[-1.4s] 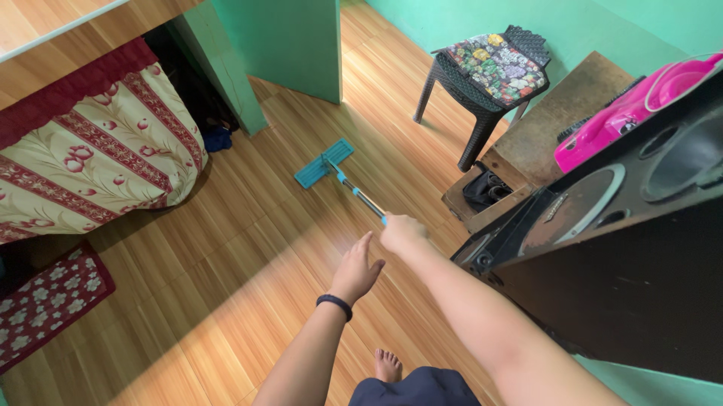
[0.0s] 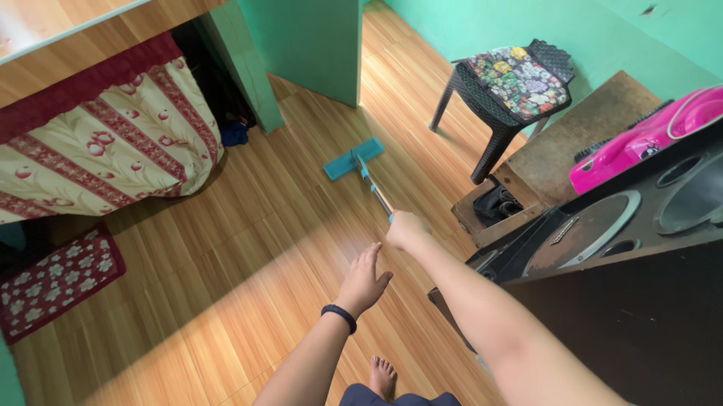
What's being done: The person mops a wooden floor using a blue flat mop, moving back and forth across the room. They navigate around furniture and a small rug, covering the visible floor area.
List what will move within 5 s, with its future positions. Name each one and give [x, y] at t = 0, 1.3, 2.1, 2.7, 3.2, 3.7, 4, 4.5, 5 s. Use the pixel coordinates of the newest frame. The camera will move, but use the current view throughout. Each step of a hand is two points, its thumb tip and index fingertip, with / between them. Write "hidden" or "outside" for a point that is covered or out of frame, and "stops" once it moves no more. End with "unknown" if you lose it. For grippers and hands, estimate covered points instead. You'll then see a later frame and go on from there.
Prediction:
blue flat mop: [365, 174] [320, 214] [287, 271] [273, 262] [268, 309] [258, 253] [250, 253] [240, 236] [247, 272]
left hand: [390, 275]/[378, 243] [376, 286]/[352, 258] [342, 281]/[337, 288] [319, 290]/[316, 282] [338, 335]/[326, 334] [324, 308]/[318, 306] [309, 280]/[306, 282] [300, 267]/[294, 261] [297, 292]/[301, 298]
right hand: [397, 232]/[396, 223] [343, 261]/[349, 257] [334, 312]/[337, 309] [301, 321]/[306, 310] [299, 389]/[316, 389] [296, 337]/[313, 338] [268, 310]/[293, 316] [257, 281]/[276, 285] [258, 343]/[286, 342]

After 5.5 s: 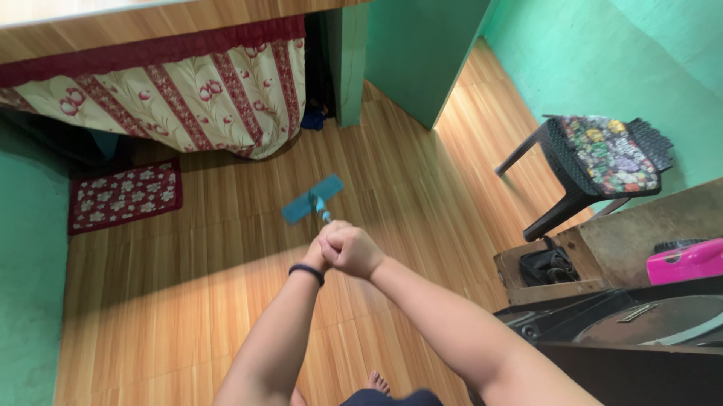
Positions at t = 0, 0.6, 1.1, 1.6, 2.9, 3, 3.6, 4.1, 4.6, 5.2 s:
blue flat mop: [321, 206] [316, 245] [329, 247] [314, 218] [272, 184] [276, 192] [307, 209] [309, 178] [331, 201] [338, 171]
left hand: [353, 244]/[349, 245] [358, 272]/[350, 272] [402, 286]/[396, 282] [374, 257]/[373, 253] [316, 234]/[320, 227] [327, 234]/[334, 231] [349, 283]/[349, 272] [342, 233]/[347, 226] [386, 264]/[381, 257] [371, 228]/[374, 218]
right hand: [320, 245]/[336, 253] [325, 264]/[345, 276] [401, 289]/[401, 277] [375, 260]/[376, 252] [304, 238]/[313, 227] [310, 242]/[317, 237] [330, 292]/[346, 269] [329, 236]/[339, 225] [366, 255]/[371, 247] [367, 227]/[370, 223]

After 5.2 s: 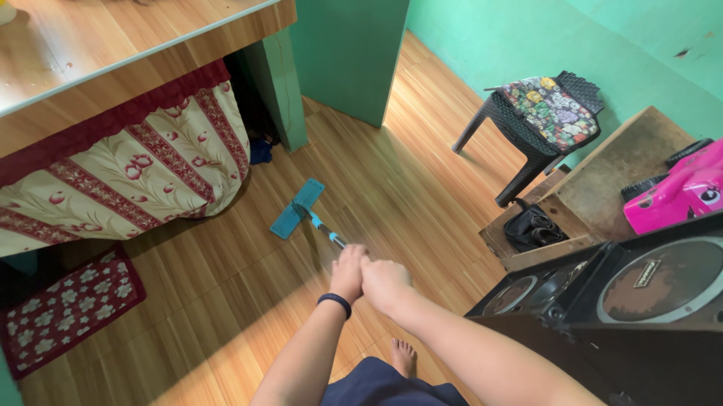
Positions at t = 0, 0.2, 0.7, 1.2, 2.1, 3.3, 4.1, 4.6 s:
blue flat mop: [316, 222] [312, 208] [347, 219] [361, 216] [325, 166] [381, 171] [364, 147] [435, 208]
left hand: [369, 267]/[369, 255] [362, 264]/[357, 238] [409, 262]/[414, 235] [432, 271]/[430, 254] [373, 252]/[364, 221] [433, 244]/[426, 207] [396, 249]/[383, 214] [480, 276]/[495, 240]
right hand: [369, 273]/[369, 267] [360, 257]/[361, 241] [413, 257]/[414, 247] [436, 268]/[440, 262] [371, 202]/[371, 201] [432, 216]/[435, 213] [412, 179]/[411, 180] [498, 275]/[501, 272]

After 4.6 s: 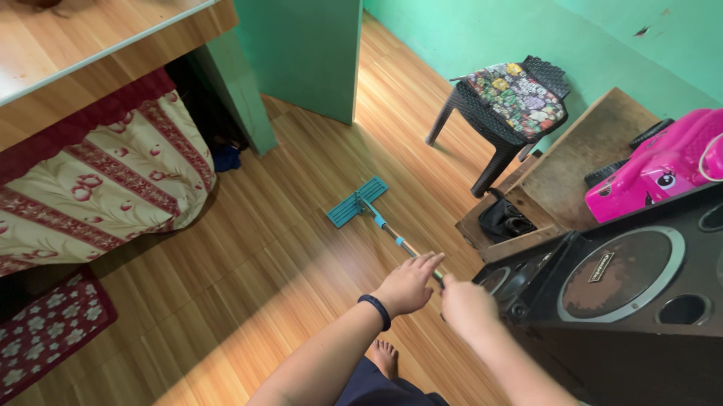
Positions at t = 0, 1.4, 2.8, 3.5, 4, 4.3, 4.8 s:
blue flat mop: [380, 222] [398, 218] [398, 145] [436, 198] [422, 166] [431, 182] [418, 190]
left hand: [427, 292]/[441, 253] [424, 292]/[427, 253] [417, 246]/[411, 210] [481, 254]/[484, 247] [444, 239]/[436, 209] [466, 236]/[467, 209] [463, 266]/[464, 258]
right hand: [444, 290]/[448, 286] [464, 271]/[470, 269] [434, 190]/[435, 186] [486, 253]/[488, 251] [442, 217]/[443, 215] [463, 239]/[462, 237] [468, 271]/[466, 262]

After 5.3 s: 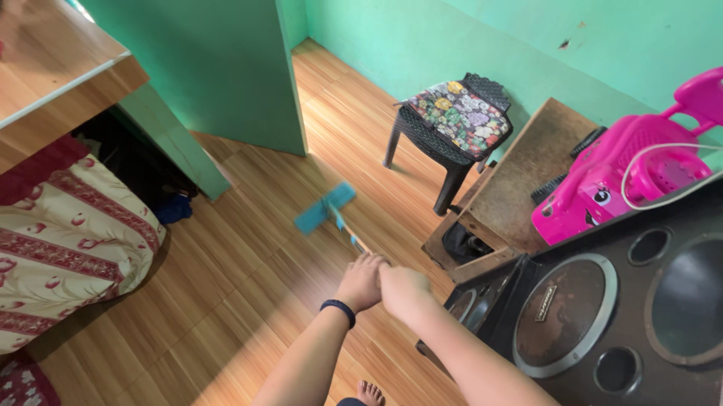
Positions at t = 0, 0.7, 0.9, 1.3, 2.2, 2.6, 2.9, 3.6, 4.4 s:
blue flat mop: [340, 223] [323, 227] [316, 230] [291, 306] [245, 393] [237, 392] [205, 356] [136, 313] [157, 371]
left hand: [390, 280]/[387, 263] [385, 284]/[386, 273] [367, 283]/[370, 276] [388, 344]/[382, 339] outside outside [310, 373]/[307, 365] [244, 351]/[215, 332] [277, 339]/[263, 328]
right hand: [392, 289]/[387, 273] [393, 287]/[390, 279] [373, 293]/[372, 284] [393, 350]/[388, 343] outside outside [308, 390]/[307, 379] [226, 318]/[229, 309] [270, 346]/[273, 336]

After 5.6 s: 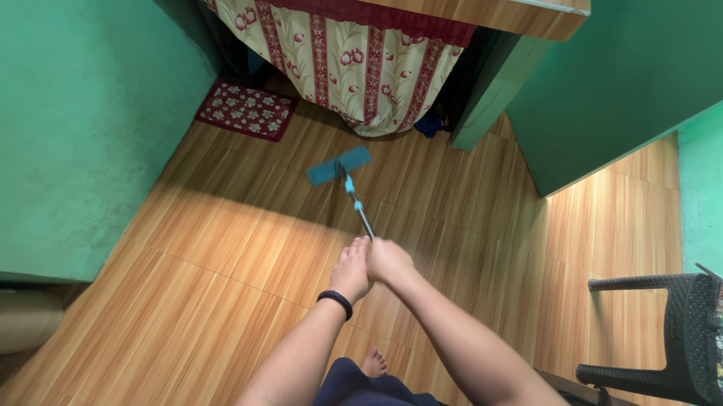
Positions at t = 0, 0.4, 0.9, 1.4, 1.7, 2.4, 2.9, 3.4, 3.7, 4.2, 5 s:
blue flat mop: [349, 185] [346, 239] [313, 207] [288, 174] [277, 200] [266, 239] [233, 201] [243, 236] [247, 228] [221, 185] [213, 190]
left hand: [372, 267]/[367, 235] [411, 314]/[405, 310] [367, 275]/[370, 255] [317, 299]/[306, 264] [314, 297]/[306, 262] [334, 320]/[340, 299] [272, 293]/[272, 256] [316, 293]/[315, 293] [321, 301]/[322, 295] [297, 240]/[299, 229] [295, 235]/[282, 207]
right hand: [369, 254]/[374, 252] [416, 334]/[416, 314] [369, 276]/[368, 266] [336, 220]/[336, 221] [324, 267]/[325, 254] [342, 319]/[341, 302] [281, 276]/[286, 260] [308, 317]/[310, 298] [324, 318]/[323, 295] [302, 247]/[299, 232] [304, 220]/[299, 215]

